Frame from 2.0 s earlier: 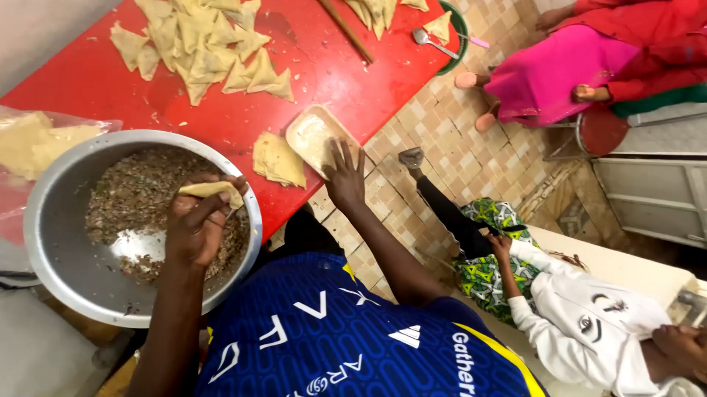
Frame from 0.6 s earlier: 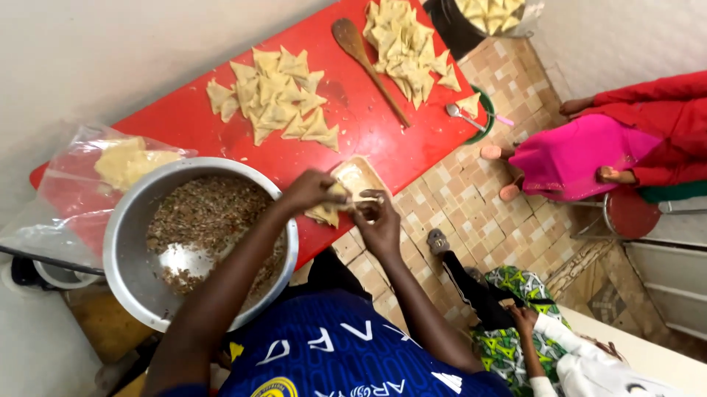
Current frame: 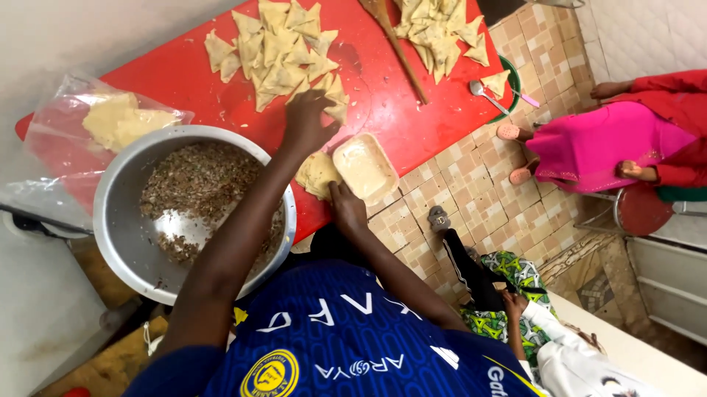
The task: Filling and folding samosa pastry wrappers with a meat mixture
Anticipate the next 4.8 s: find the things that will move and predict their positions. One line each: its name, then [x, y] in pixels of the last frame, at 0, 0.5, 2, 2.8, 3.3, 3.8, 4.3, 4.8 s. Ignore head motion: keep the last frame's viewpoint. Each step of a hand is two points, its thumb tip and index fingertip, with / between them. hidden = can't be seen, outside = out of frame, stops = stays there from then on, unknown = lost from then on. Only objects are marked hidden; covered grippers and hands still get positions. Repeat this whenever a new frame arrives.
samosa pastry wrapper: [319, 173] [320, 175] [215, 246] [144, 260] [173, 231] [161, 252] [158, 248] [161, 257]
metal filling spoon: [266, 218] [266, 218] [266, 218] [269, 212] [156, 250] [260, 217] [201, 234] [238, 241]
left hand: [337, 125]/[334, 105] [275, 218]/[279, 205] [220, 308]/[186, 224] [157, 284]/[130, 250] [196, 253]/[165, 216] [182, 279]/[147, 233] [179, 274]/[138, 231] [184, 276]/[140, 231]
right hand: [332, 201]/[329, 184] [339, 187]/[340, 176] [201, 196]/[212, 193] [285, 208]/[293, 199] [188, 247]/[186, 244] [274, 193]/[279, 193] [231, 222]/[236, 213] [224, 198]/[235, 198]

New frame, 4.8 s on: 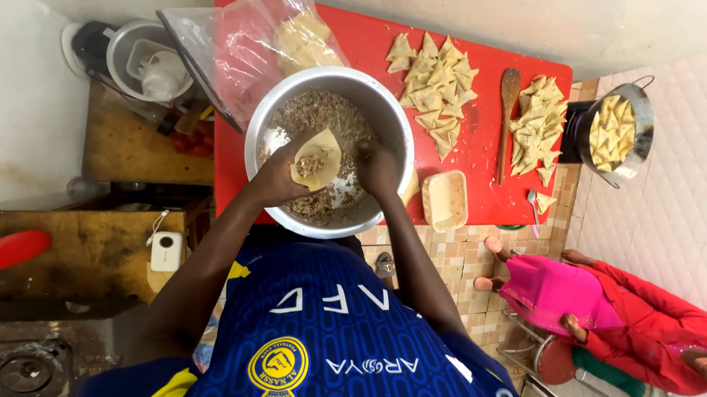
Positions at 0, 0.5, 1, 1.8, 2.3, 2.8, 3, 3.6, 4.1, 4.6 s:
samosa pastry wrapper: [316, 161] [329, 177] [334, 166] [365, 186] [393, 180] [406, 170] [393, 173] [416, 171] [435, 183] [449, 118]
left hand: [326, 187]/[323, 131] [331, 200]/[332, 156] [350, 190]/[348, 168] [380, 210]/[393, 190] [398, 181]/[399, 172] [413, 179]/[416, 165] [397, 181]/[402, 166] [407, 179]/[409, 161] [428, 199]/[414, 188] [450, 136]/[453, 115]
right hand: [355, 151]/[358, 156] [342, 156]/[357, 143] [359, 199]/[354, 164] [371, 202]/[377, 185] [436, 210]/[444, 199] [422, 218]/[430, 213] [426, 211]/[445, 217] [401, 189]/[426, 173] [432, 199]/[450, 192] [401, 200]/[408, 189]

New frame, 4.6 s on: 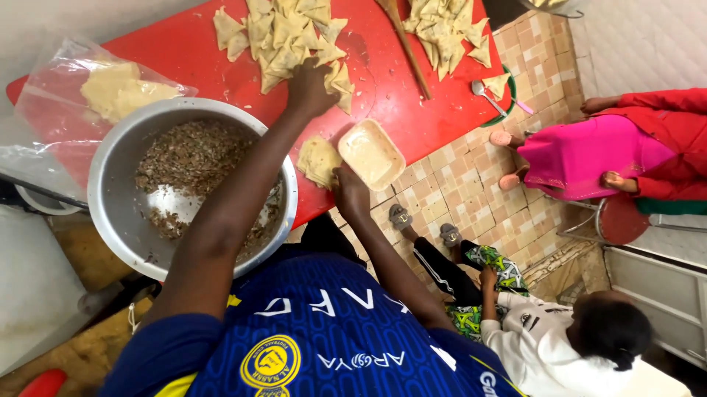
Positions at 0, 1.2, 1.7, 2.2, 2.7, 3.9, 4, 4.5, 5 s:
samosa pastry wrapper: [319, 160] [262, 179] [218, 220] [164, 234] [132, 236] [187, 237] [186, 232] [194, 214] [228, 224]
left hand: [340, 94]/[330, 69] [253, 207]/[242, 177] [214, 214]/[164, 183] [185, 273]/[144, 215] [148, 265]/[101, 215] [212, 257]/[191, 211] [222, 253]/[206, 218] [222, 241]/[217, 224] [252, 236]/[249, 221]
right hand: [334, 183]/[334, 169] [259, 193]/[262, 170] [212, 219]/[212, 208] [260, 206]/[266, 204] [276, 211]/[273, 197] [170, 217]/[174, 192] [159, 222]/[160, 195] [218, 247]/[180, 220] [219, 240]/[216, 223]

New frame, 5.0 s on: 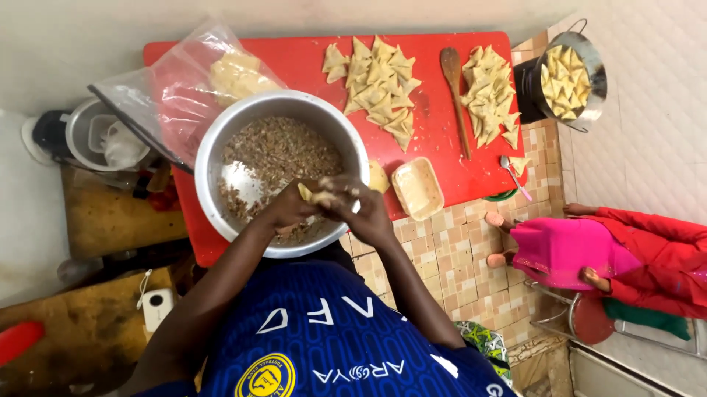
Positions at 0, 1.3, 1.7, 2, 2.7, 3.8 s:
samosa pastry wrapper: [317, 196] [377, 184] [377, 199] [355, 175] [398, 105] hidden
samosa pastry wrapper: hidden hidden hidden hidden [372, 178] [332, 174]
left hand: [335, 212]/[336, 199] [382, 192]/[384, 176] [376, 210]/[380, 181] [350, 167]/[348, 156] [403, 121]/[400, 108] [328, 189]/[325, 148]
right hand: [318, 203]/[321, 187] [402, 207]/[420, 207] [394, 210]/[407, 185] [356, 194]/[374, 193] [390, 200]/[382, 193] [338, 178]/[348, 152]

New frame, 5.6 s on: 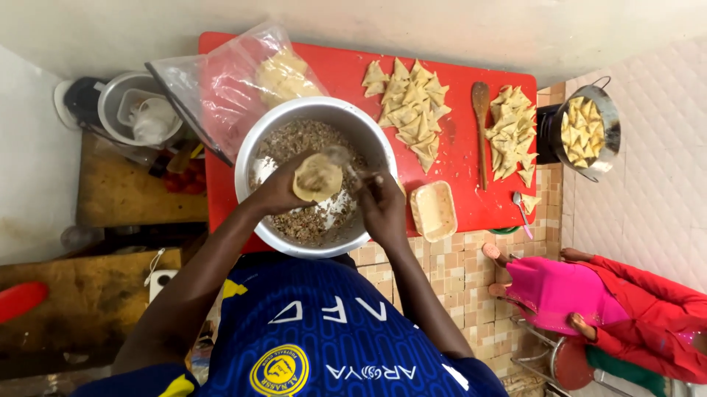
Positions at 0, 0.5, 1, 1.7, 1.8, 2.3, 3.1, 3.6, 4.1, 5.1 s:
samosa pastry wrapper: [317, 178] [317, 191] [335, 172] [337, 178] [336, 181] [353, 197] [366, 176] [378, 181] [398, 209] [406, 188]
metal filling spoon: [349, 169] [325, 207] stops
left hand: [321, 208]/[322, 155] [321, 219]/[325, 166] [344, 208]/[342, 179] [351, 204]/[354, 187] [352, 205]/[356, 192] [364, 207]/[373, 196] [376, 179]/[376, 167] [388, 184]/[393, 168] [406, 219]/[412, 189] [380, 163]/[378, 152]
right hand: [359, 186]/[360, 178] [332, 179]/[333, 152] [361, 205]/[353, 172] [355, 206]/[350, 171] [354, 209]/[351, 172] [360, 210]/[368, 192] [424, 237]/[429, 225] [415, 227]/[426, 226] [433, 228]/[447, 211] [409, 199]/[423, 185]

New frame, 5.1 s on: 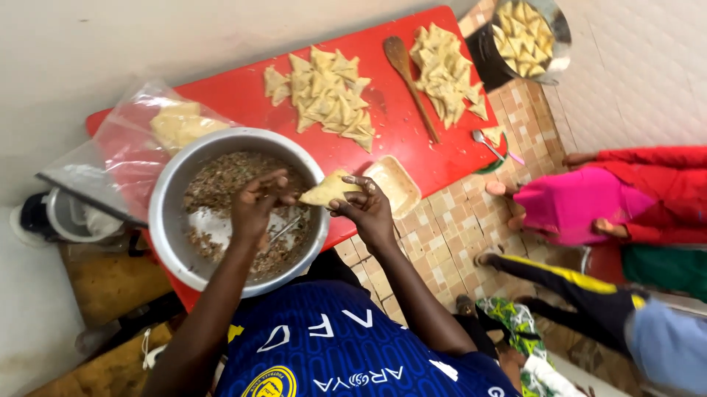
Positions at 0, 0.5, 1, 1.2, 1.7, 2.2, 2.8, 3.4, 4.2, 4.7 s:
samosa pastry wrapper: [329, 191] [374, 128] hidden hidden hidden hidden hidden hidden hidden hidden
samosa pastry wrapper: hidden [350, 187] [341, 189] [343, 188] [307, 187] [265, 203] [173, 222] [172, 222] [221, 223] [222, 211]
metal filling spoon: [285, 228] [285, 228] [285, 228] [285, 228] [285, 228] [285, 228] [269, 238] [260, 232] [269, 242] [251, 247]
left hand: [284, 182]/[282, 170] [383, 136]/[380, 125] [346, 136]/[343, 117] [321, 165]/[310, 154] [314, 201]/[311, 171] [279, 220]/[260, 184] [206, 247]/[169, 200] [205, 238]/[171, 199] [249, 241]/[224, 200] [264, 231]/[252, 214]
right hand: [335, 202]/[346, 180] [393, 192]/[400, 179] [353, 205]/[350, 190] [360, 187]/[358, 177] [327, 178]/[329, 160] [272, 185]/[270, 172] [285, 231]/[286, 227] [277, 228]/[276, 219] [272, 221]/[265, 217] [257, 222]/[258, 233]

